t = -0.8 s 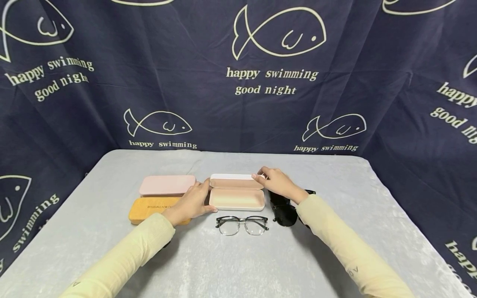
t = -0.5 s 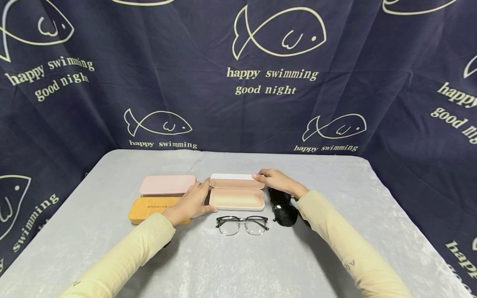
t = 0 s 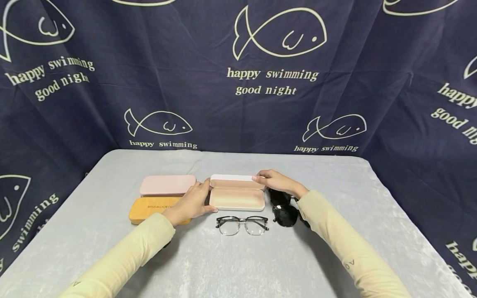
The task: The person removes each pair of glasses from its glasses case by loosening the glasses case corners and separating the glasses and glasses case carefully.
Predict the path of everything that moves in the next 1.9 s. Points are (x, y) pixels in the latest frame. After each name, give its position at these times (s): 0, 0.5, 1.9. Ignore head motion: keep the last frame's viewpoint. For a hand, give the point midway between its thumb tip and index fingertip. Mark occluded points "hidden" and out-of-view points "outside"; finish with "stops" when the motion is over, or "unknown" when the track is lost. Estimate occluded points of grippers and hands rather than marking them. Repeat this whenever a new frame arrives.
right hand: (257, 180) (258, 185) (258, 202)

